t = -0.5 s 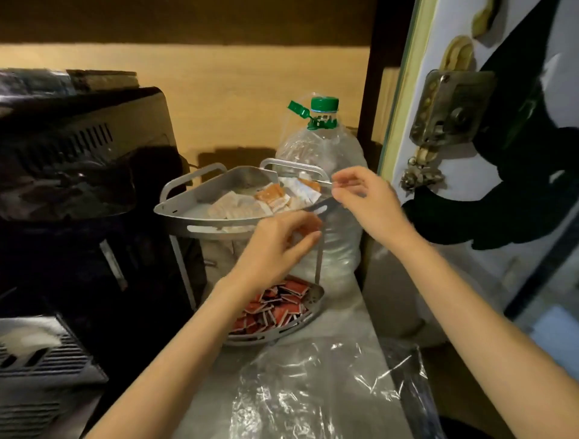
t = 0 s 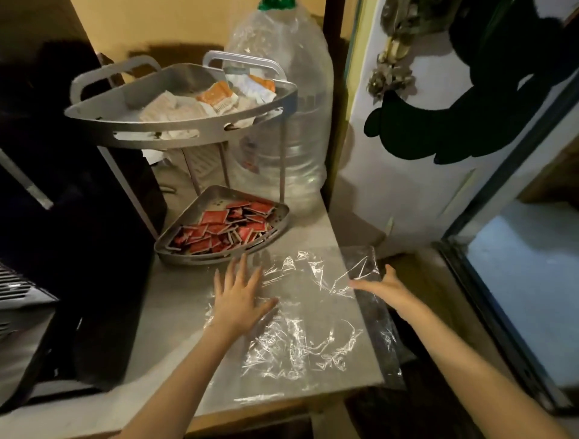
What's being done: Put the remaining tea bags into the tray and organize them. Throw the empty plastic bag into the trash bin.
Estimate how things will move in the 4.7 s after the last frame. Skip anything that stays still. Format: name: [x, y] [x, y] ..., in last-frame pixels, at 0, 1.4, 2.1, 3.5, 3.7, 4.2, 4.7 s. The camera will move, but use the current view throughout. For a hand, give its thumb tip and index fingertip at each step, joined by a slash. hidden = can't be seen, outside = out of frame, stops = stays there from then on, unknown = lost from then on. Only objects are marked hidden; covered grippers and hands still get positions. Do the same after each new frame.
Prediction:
clear plastic bag: [303, 321] [314, 252] [319, 267] [335, 250] [291, 272] [164, 433] outside
left hand: [282, 298]/[263, 260] [261, 228]/[263, 222] [269, 234]/[263, 222] [274, 213]/[242, 191] [201, 245]/[251, 267] outside/[163, 385] outside
right hand: [348, 282]/[386, 267] [377, 156]/[348, 163] [365, 253]/[394, 222] [335, 238]/[337, 228] [312, 251]/[303, 244] [223, 360]/[227, 352] outside

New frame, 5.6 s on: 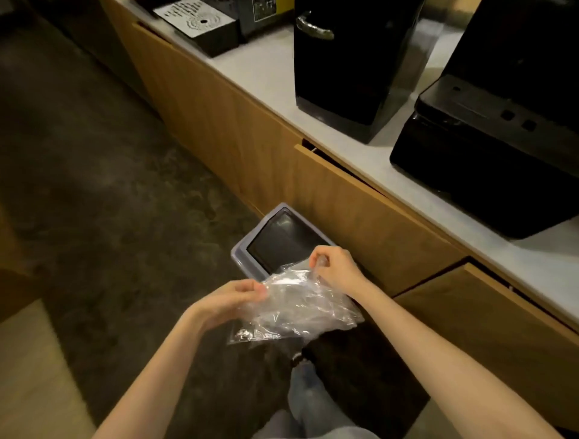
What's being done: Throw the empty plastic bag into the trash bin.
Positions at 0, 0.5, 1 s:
clear plastic bag: [297, 306] [278, 276] [282, 276]
black swing lid of the trash bin: [285, 243] [285, 243] [301, 249]
left hand: [271, 298]/[270, 299] [261, 288]/[256, 278] [269, 281]/[267, 282]
right hand: [320, 268]/[311, 268] [308, 273]/[324, 265] [287, 285]/[294, 269]

